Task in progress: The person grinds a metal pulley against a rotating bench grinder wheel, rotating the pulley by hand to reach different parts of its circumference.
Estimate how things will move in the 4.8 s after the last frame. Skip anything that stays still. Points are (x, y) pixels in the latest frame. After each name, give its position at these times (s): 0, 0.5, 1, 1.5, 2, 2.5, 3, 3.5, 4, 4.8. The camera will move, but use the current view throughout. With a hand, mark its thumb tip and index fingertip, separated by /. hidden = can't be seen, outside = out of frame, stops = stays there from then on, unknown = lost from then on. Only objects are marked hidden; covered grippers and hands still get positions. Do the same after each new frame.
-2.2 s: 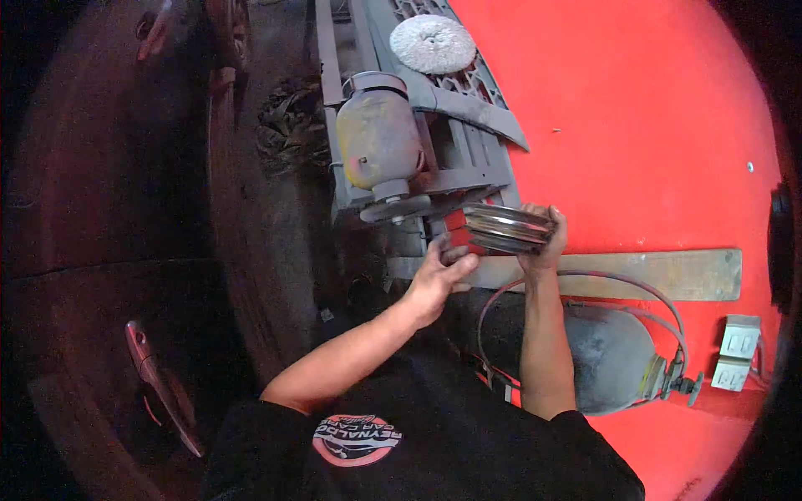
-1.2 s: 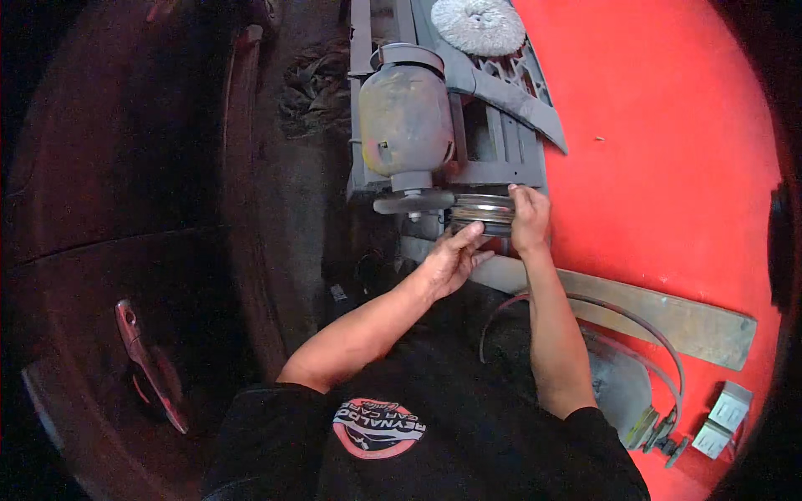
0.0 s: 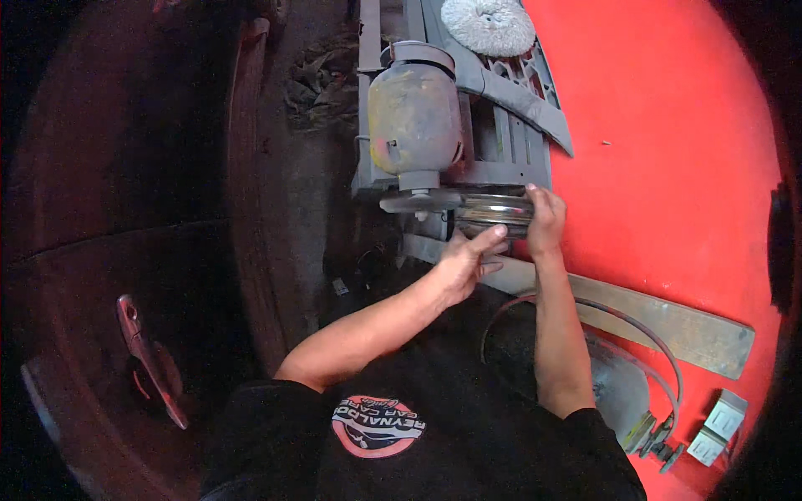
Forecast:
grooved metal pulley: (494, 215) (503, 256) (467, 275) (454, 282) (498, 253) (492, 202) (489, 202) (489, 203) (507, 220) (506, 205)
left hand: (497, 229)/(494, 220) (480, 285)/(508, 247) (414, 317)/(474, 256) (389, 306)/(476, 263) (463, 263)/(476, 254) (500, 219)/(502, 221) (492, 221)/(510, 223) (491, 219)/(512, 225) (503, 234)/(513, 228) (489, 224)/(504, 221)
right hand: (531, 187)/(523, 191) (556, 261)/(542, 258) (506, 329)/(543, 238) (538, 281)/(507, 242) (546, 231)/(530, 240) (512, 170)/(519, 187) (502, 166)/(522, 188) (503, 165)/(517, 185) (539, 185)/(536, 203) (538, 170)/(526, 179)

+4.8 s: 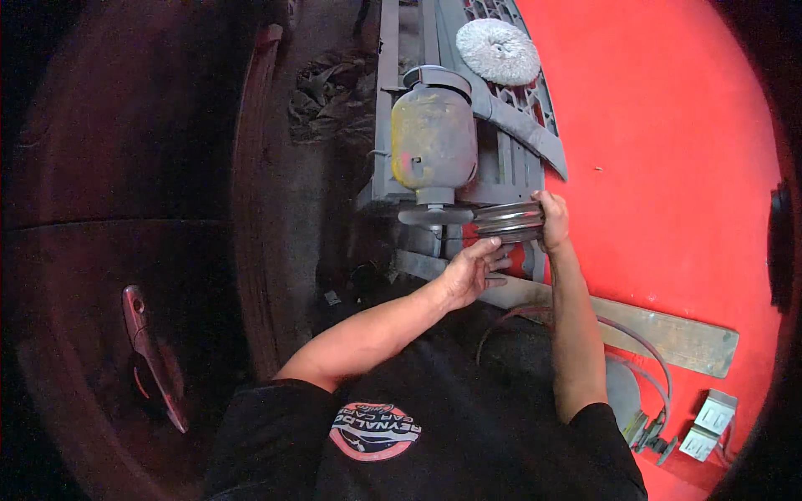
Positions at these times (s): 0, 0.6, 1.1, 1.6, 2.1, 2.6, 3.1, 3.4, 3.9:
grooved metal pulley: (509, 222) (504, 216) (515, 232) (516, 228) (507, 223) (503, 226) (531, 243) (517, 238) (511, 215)
left hand: (495, 238)/(506, 237) (494, 234)/(511, 238) (514, 287)/(504, 280) (511, 249)/(511, 247) (507, 245)/(511, 241) (505, 247)/(513, 247) (518, 261)/(512, 257) (509, 252)/(507, 259) (514, 234)/(525, 240)
right hand: (539, 191)/(527, 199) (523, 185)/(518, 196) (543, 207)/(540, 221) (553, 204)/(537, 213) (527, 196)/(527, 215) (517, 200)/(527, 221) (579, 226)/(557, 230) (555, 217)/(538, 227) (523, 181)/(531, 208)

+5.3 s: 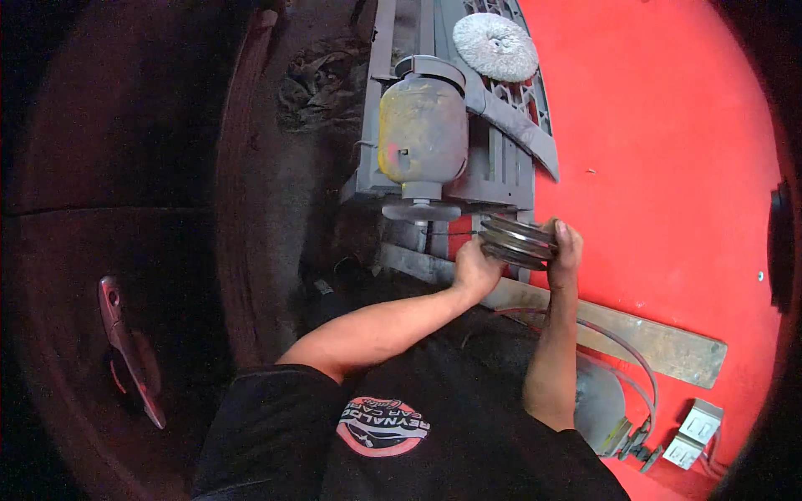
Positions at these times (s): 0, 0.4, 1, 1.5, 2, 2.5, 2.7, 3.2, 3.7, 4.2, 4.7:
grooved metal pulley: (516, 242) (506, 227) (498, 224) (496, 223) (488, 227) (518, 241) (503, 230) (495, 222) (491, 222) (489, 234) (498, 227)
left hand: (499, 255)/(492, 243) (501, 241)/(506, 244) (499, 237)/(506, 239) (498, 237)/(506, 241) (486, 241)/(489, 242) (508, 252)/(503, 252) (493, 247)/(484, 244) (492, 242)/(490, 244) (492, 238)/(493, 243) (479, 249)/(472, 239) (492, 247)/(493, 242)
right hand: (559, 223)/(545, 236) (547, 204)/(532, 213) (523, 200)/(520, 201) (520, 190)/(520, 209) (513, 198)/(512, 217) (562, 225)/(541, 225) (541, 207)/(528, 219) (522, 191)/(516, 213) (511, 191)/(510, 214) (511, 207)/(511, 227) (534, 202)/(523, 214)

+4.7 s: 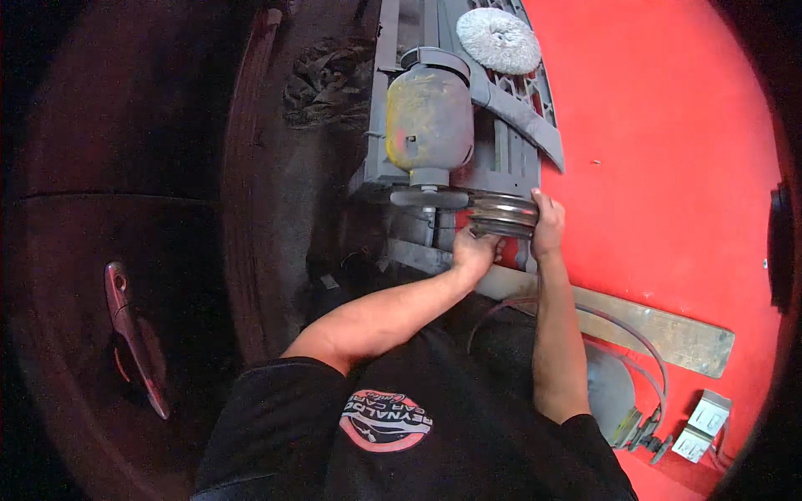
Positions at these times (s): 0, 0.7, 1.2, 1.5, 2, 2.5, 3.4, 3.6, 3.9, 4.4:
grooved metal pulley: (504, 215) (497, 209) (497, 219) (535, 261) (501, 294) (520, 330) (535, 321) (529, 307) (520, 293) (498, 256)
left hand: (499, 236)/(499, 231) (503, 225)/(508, 230) (500, 240)/(509, 241) (509, 270)/(510, 264) (463, 304)/(460, 284) (466, 354)/(493, 328) (495, 338)/(526, 298) (503, 337)/(497, 259) (502, 322)/(498, 284) (497, 290)/(480, 274)
right hand: (539, 189)/(528, 202) (519, 176)/(521, 196) (525, 189)/(524, 208) (585, 266)/(562, 268) (563, 291)/(534, 303) (575, 325)/(553, 327) (588, 304)/(567, 308) (589, 295)/(568, 289) (576, 282)/(556, 266) (540, 238)/(508, 235)

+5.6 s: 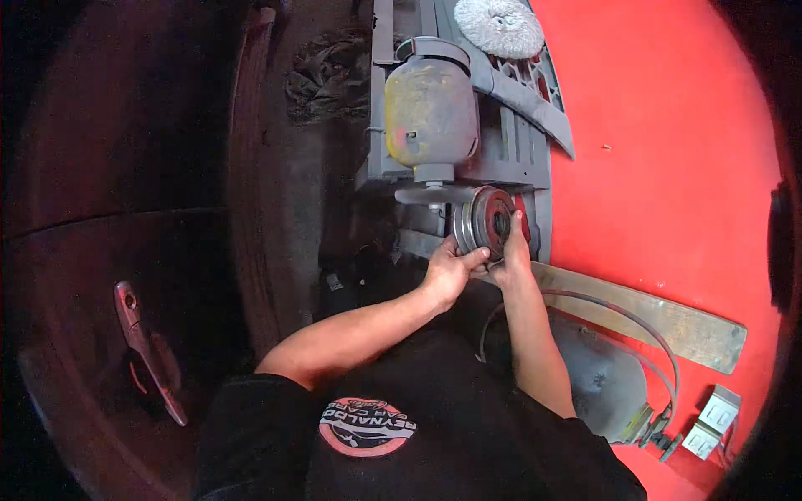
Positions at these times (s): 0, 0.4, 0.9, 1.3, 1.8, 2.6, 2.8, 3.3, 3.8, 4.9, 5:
grooved metal pulley: (484, 223) (500, 251) (502, 246) (489, 230) (493, 213) (496, 230) (486, 225) (489, 212) (512, 237) (520, 230) (511, 232)
left hand: (485, 249)/(482, 242) (485, 294)/(487, 269) (489, 284)/(483, 267) (487, 254)/(481, 256) (492, 240)/(487, 234) (493, 265)/(478, 245) (490, 257)/(475, 241) (495, 242)/(474, 226) (504, 263)/(478, 234) (513, 256)/(484, 234) (506, 257)/(478, 235)
right hand: (521, 211)/(490, 211) (544, 245)/(508, 221) (540, 224)/(514, 219) (526, 200)/(499, 210) (537, 196)/(506, 199) (527, 215)/(503, 211) (514, 206)/(497, 209) (521, 198)/(500, 200) (546, 232)/(528, 213) (547, 234)/(532, 219) (534, 231)/(523, 214)

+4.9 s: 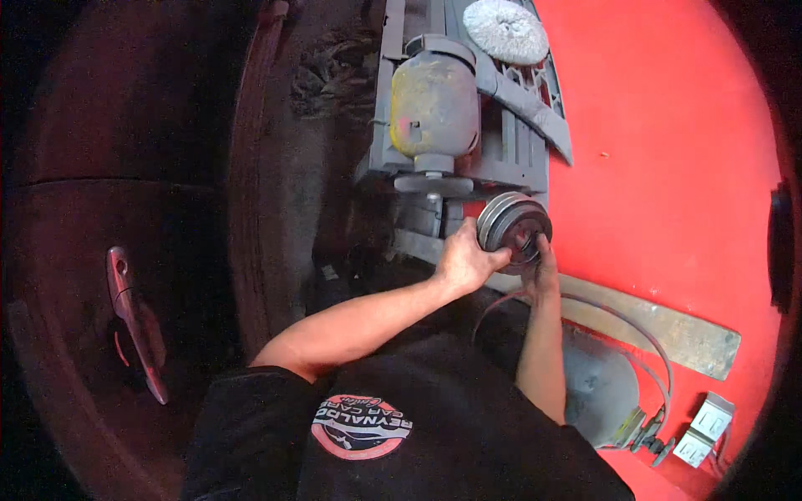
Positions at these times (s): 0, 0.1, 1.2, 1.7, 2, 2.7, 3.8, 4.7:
grooved metal pulley: (514, 228) (504, 230) (562, 261) (524, 273) (511, 250) (502, 213) (487, 194) (500, 207)
left hand: (506, 253)/(478, 231) (499, 253)/(472, 231) (539, 279)/(543, 261) (506, 303)/(517, 281) (471, 261)/(469, 241) (494, 225)/(502, 228) (480, 209)/(502, 217) (494, 219)/(501, 222)
right hand: (540, 233)/(526, 219) (528, 229)/(517, 213) (569, 274)/(559, 243) (528, 280)/(512, 249) (546, 268)/(539, 242) (498, 235)/(528, 205) (493, 216)/(512, 185) (502, 227)/(518, 198)

